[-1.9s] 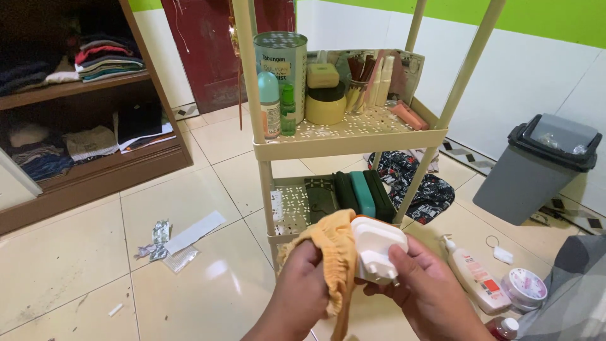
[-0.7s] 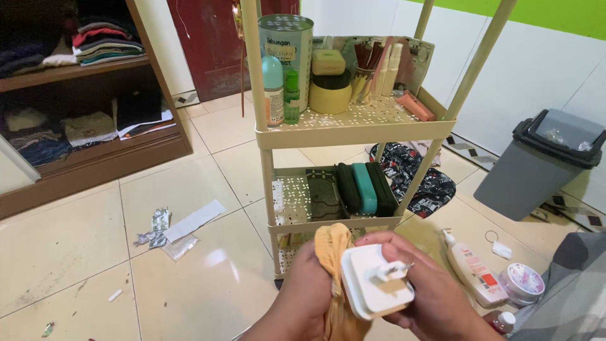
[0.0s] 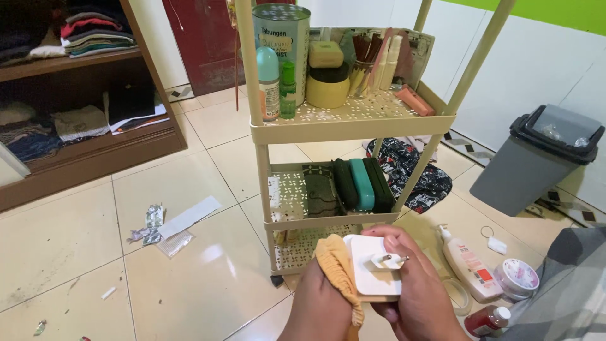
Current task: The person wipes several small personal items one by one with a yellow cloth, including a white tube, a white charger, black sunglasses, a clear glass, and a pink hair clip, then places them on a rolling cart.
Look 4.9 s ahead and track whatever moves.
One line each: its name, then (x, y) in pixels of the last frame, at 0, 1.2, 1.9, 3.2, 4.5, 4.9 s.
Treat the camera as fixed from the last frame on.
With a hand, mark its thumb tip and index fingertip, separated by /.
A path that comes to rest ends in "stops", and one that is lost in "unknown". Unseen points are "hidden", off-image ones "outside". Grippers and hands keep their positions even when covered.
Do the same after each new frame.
yellow cloth: (338, 271) (342, 260) (335, 268) (329, 252) (342, 262) (334, 265)
white and orange plug-in charger: (374, 266) (382, 246) (375, 273) (377, 241) (383, 256) (375, 252)
left hand: (342, 260)/(349, 245) (360, 262)/(358, 227) (333, 252)/(344, 234) (349, 261)/(334, 233) (346, 254)/(356, 226) (341, 250)/(349, 229)
right hand: (389, 233)/(366, 236) (396, 238)/(382, 223) (369, 291)/(365, 241) (393, 249)/(382, 226) (402, 249)/(380, 226) (394, 247)/(379, 233)

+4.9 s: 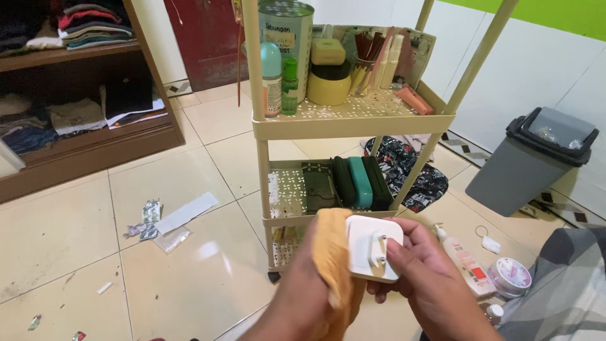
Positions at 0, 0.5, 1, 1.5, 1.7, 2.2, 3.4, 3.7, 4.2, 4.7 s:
yellow cloth: (333, 260) (347, 257) (332, 266) (332, 256) (350, 254) (349, 250) (331, 245) (333, 238) (330, 244) (323, 239)
white and orange plug-in charger: (374, 248) (375, 259) (363, 257) (365, 240) (383, 261) (375, 245) (370, 240) (375, 223) (367, 239) (366, 250)
left hand: (341, 245)/(349, 225) (344, 254)/(346, 221) (321, 236)/(336, 228) (336, 244)/(343, 220) (346, 244)/(357, 232) (353, 250)/(359, 226) (352, 248)/(340, 224) (368, 263)/(340, 214) (329, 239)/(335, 213) (323, 226)/(336, 217)
right hand: (393, 243)/(378, 229) (383, 254)/(372, 232) (382, 250)/(366, 234) (375, 253)/(371, 221) (390, 236)/(370, 248) (401, 231)/(375, 226) (386, 239)/(374, 228) (392, 232)/(370, 220) (380, 247)/(365, 232) (396, 237)/(354, 230)

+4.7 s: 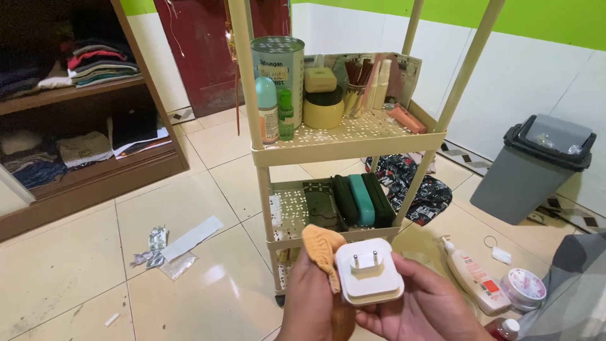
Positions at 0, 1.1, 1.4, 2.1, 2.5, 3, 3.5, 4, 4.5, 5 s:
yellow cloth: (326, 260) (330, 270) (335, 266) (326, 262) (317, 282) (338, 289) (342, 285) (348, 298) (342, 292) (336, 290)
white and orange plug-in charger: (368, 271) (378, 277) (382, 270) (375, 268) (389, 243) (365, 266) (373, 260) (365, 259) (360, 255) (362, 248)
left hand: (325, 247)/(338, 238) (364, 293)/(359, 266) (348, 281)/(352, 257) (334, 268)/(330, 257) (295, 238)/(312, 242) (342, 272)/(346, 265) (343, 283)/(344, 274) (336, 263)/(349, 266) (331, 262)/(344, 267) (328, 259)/(346, 261)
right hand: (396, 256)/(355, 251) (398, 267)/(366, 246) (401, 261)/(372, 238) (385, 275)/(379, 235) (386, 267)/(397, 222) (364, 296)/(370, 254) (376, 292)/(373, 247) (372, 289)/(370, 252) (373, 285)/(372, 248) (368, 285)/(369, 216)

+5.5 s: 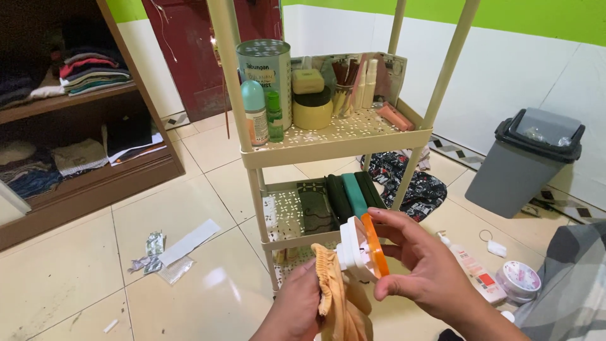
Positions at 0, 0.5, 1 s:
white and orange plug-in charger: (360, 248) (366, 254) (374, 245)
right hand: (373, 294)/(369, 213) (373, 303)/(373, 220) (371, 280)/(376, 214)

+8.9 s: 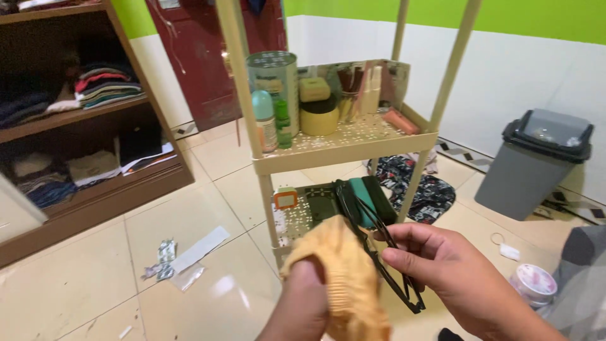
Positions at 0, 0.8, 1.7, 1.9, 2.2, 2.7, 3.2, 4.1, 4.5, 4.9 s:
yellow cloth: hidden (334, 260) (371, 323) (373, 321) (376, 312) (371, 312) (377, 317) outside outside (375, 321)
black pinhole sunglasses: (377, 244) (340, 234) (393, 311) (394, 309) (405, 319) (392, 327) (378, 295) (402, 303) stops
right hand: (391, 253)/(380, 242) (428, 276)/(428, 254) (406, 264)/(400, 250) (407, 250)/(401, 243) (393, 258)/(394, 255) (374, 277)/(368, 277) (375, 272)/(361, 270) (414, 227)/(401, 229) (407, 232)/(395, 234) (411, 230)/(397, 230)

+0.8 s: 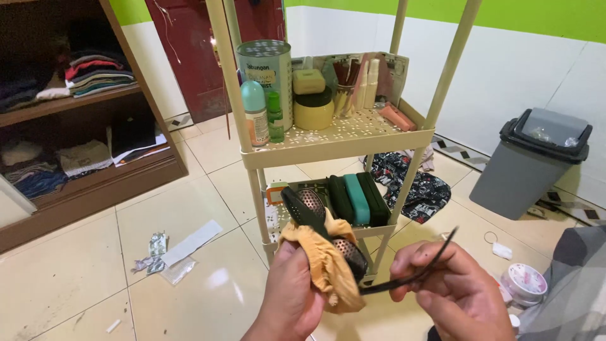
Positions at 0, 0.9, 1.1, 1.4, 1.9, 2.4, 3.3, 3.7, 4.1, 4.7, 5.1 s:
yellow cloth: (324, 263) (361, 329) (363, 327) (366, 317) (361, 317) (366, 323) outside outside (365, 327) (344, 305) (336, 303)
black pinhole sunglasses: (331, 237) (383, 318) (384, 316) (395, 326) (382, 334) (368, 301) (392, 310) (390, 313) (390, 313) (394, 269) (378, 262)
left hand: (315, 238)/(320, 224) (364, 311)/(379, 308) (369, 314)/(381, 300) (378, 326)/(380, 297) (369, 307)/(377, 299) (375, 321)/(378, 293) outside/(374, 336) outside (370, 330)/(380, 325) (342, 287)/(339, 269) (327, 267)/(333, 292)
right hand: (420, 283)/(421, 260) (397, 270)/(392, 255) (399, 256)/(393, 247) (385, 264)/(385, 260) (364, 282)/(358, 281) (366, 277)/(352, 274) (407, 232)/(393, 233) (399, 237)/(387, 238) (403, 235)/(389, 234) (438, 231)/(445, 228) (410, 263)/(420, 231)

